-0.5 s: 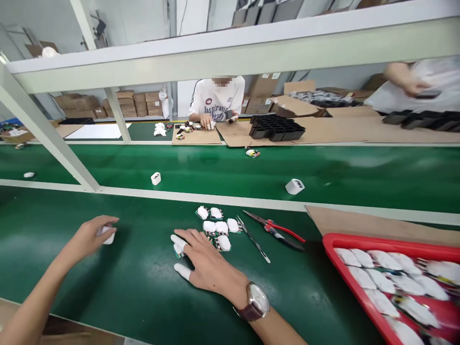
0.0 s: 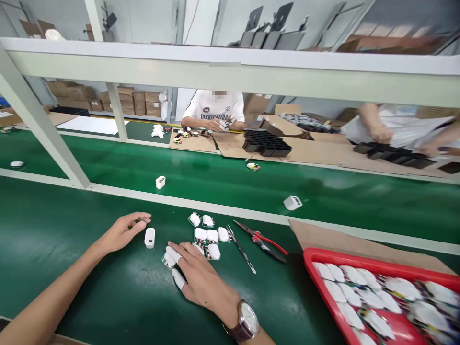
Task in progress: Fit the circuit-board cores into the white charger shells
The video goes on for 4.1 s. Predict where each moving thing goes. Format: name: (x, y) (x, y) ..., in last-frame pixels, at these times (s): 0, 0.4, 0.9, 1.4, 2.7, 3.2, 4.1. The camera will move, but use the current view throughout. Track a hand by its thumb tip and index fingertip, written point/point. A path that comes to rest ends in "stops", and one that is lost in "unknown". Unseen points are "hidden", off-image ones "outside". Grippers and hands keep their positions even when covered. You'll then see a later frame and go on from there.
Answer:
white charger shell: (149, 238) (151, 240) (158, 249) (160, 249) (165, 253) (165, 250) (161, 236)
white-topped circuit-board core: (170, 259) (174, 251) (170, 253) (169, 252) (167, 252) (166, 249) hidden
left hand: (147, 226)/(153, 218) (155, 250)/(162, 225) (159, 255)/(171, 231) (155, 254)/(168, 227) (158, 261)/(169, 240) (161, 260)/(171, 248) (157, 230)/(159, 229)
right hand: (179, 271)/(168, 256) (176, 256)/(173, 246) (173, 262)/(173, 246) (174, 259)/(169, 251) (163, 260)/(158, 251) (217, 242)/(213, 227) (193, 258)/(202, 227)

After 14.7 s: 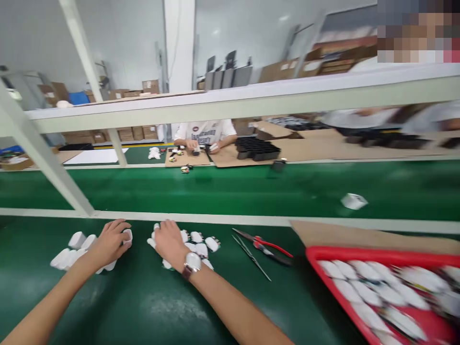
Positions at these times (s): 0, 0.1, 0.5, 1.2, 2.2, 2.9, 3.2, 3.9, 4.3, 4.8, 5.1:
white charger shell: (126, 236) (128, 234) (134, 286) (143, 291) (137, 297) (133, 297) (135, 298) (134, 294) (130, 293) (130, 289) (133, 292)
white-topped circuit-board core: hidden hidden (163, 297) (167, 296) (152, 297) (151, 297) (147, 301) (147, 298) stops
left hand: (129, 242)/(127, 245) (132, 240)/(131, 241) (132, 293)/(134, 291) (143, 304)/(144, 274) (142, 306)/(142, 280) (142, 307)/(143, 281) (142, 309)/(144, 282) (143, 309)/(145, 284) (142, 309)/(146, 284) (135, 308)/(139, 302) (136, 307)/(138, 315)
right hand: (151, 242)/(155, 237) (152, 248)/(154, 245) (172, 308)/(165, 294) (172, 303)/(163, 292) (160, 304)/(145, 289) (160, 303)/(150, 306) (157, 302)/(146, 306) (155, 305)/(140, 305) (147, 300)/(137, 291) (149, 300)/(139, 282) (164, 292)/(155, 279)

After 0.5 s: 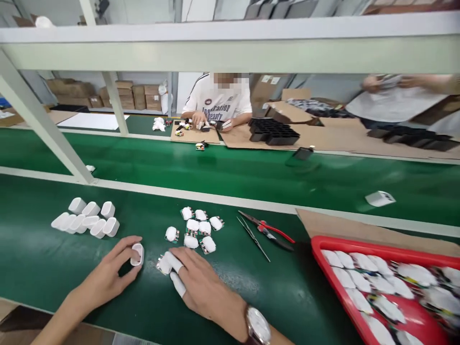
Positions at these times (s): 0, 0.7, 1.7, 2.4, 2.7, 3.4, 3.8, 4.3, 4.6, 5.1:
white charger shell: (137, 254) (146, 259) (138, 264) (132, 263) (134, 264) (134, 261) (130, 260) (130, 258) (137, 262) (164, 174)
white-topped circuit-board core: (165, 265) (169, 264) (155, 265) (154, 263) (150, 267) (150, 264) (148, 267) (147, 263) (147, 265) hidden
left hand: (135, 260)/(138, 258) (146, 270)/(147, 244) (145, 271)/(146, 250) (145, 272)/(147, 251) (144, 273)/(147, 251) (146, 274)/(149, 253) (146, 274)/(149, 253) (138, 273)/(143, 269) (140, 272)/(142, 280) (155, 176)/(155, 179)
right hand: (175, 275)/(168, 263) (175, 272)/(167, 261) (164, 273)/(151, 260) (164, 272)/(154, 273) (162, 271)/(151, 273) (158, 272)/(144, 271) (152, 268)/(142, 259) (153, 268)/(143, 251) (169, 263)/(160, 251) (177, 271)/(170, 263)

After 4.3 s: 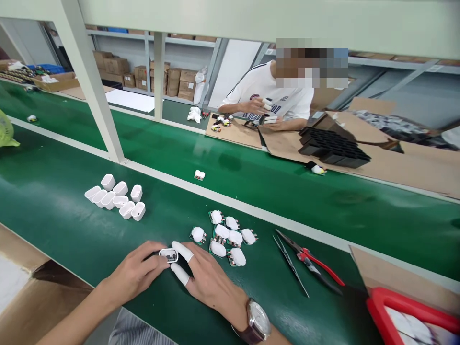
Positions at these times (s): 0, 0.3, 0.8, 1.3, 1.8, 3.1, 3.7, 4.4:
white charger shell: (169, 255) (176, 260) (239, 174) (309, 202) stops
white charger shell: (139, 211) (139, 211) (139, 211) (139, 211) hidden (138, 210) (171, 234) (171, 241)
white-topped circuit-board core: (198, 234) (198, 234) (198, 234) (198, 234) (198, 234) (189, 235) (192, 252) (190, 263)
white-topped circuit-board core: (200, 174) (200, 174) (200, 174) (215, 179) (199, 232) stops
left hand: (162, 265)/(169, 263) (165, 265)/(166, 273) (189, 169)/(189, 172) (231, 185)/(239, 178) (189, 219)/(190, 204) (142, 216)/(136, 207) (176, 248)/(170, 246) (171, 254)/(179, 231)
right hand: (179, 265)/(172, 246) (199, 266)/(192, 252) (201, 274)/(195, 264) (214, 252)/(214, 241) (211, 262)/(203, 255) (190, 250)/(190, 235) (187, 260)/(191, 260) (201, 276)/(192, 264)

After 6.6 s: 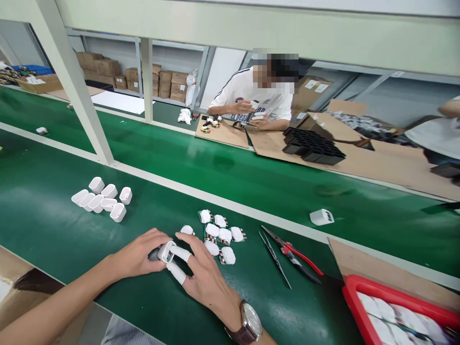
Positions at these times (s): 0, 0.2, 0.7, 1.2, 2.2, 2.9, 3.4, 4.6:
white charger shell: (167, 252) (169, 254) (169, 249) (174, 248) (174, 253) (206, 196) (226, 180) (226, 180)
white-topped circuit-board core: (66, 134) (66, 134) (66, 134) (66, 134) (66, 134) (66, 134) (169, 166) (166, 249)
white charger shell: (118, 213) (118, 213) (118, 213) (118, 213) (118, 213) (118, 213) hidden (151, 234)
left hand: (165, 258)/(174, 245) (164, 259)/(176, 251) (164, 256)/(180, 247) (166, 262)/(172, 247) (165, 256)/(170, 255) (189, 192)/(184, 190) (175, 171)/(175, 164) (153, 244)/(152, 238)
right hand: (174, 261)/(168, 249) (174, 265)/(165, 254) (178, 261)/(166, 256) (181, 259)/(172, 245) (248, 255)/(243, 239) (207, 252)/(209, 242) (209, 253)/(210, 246) (178, 261)/(170, 255)

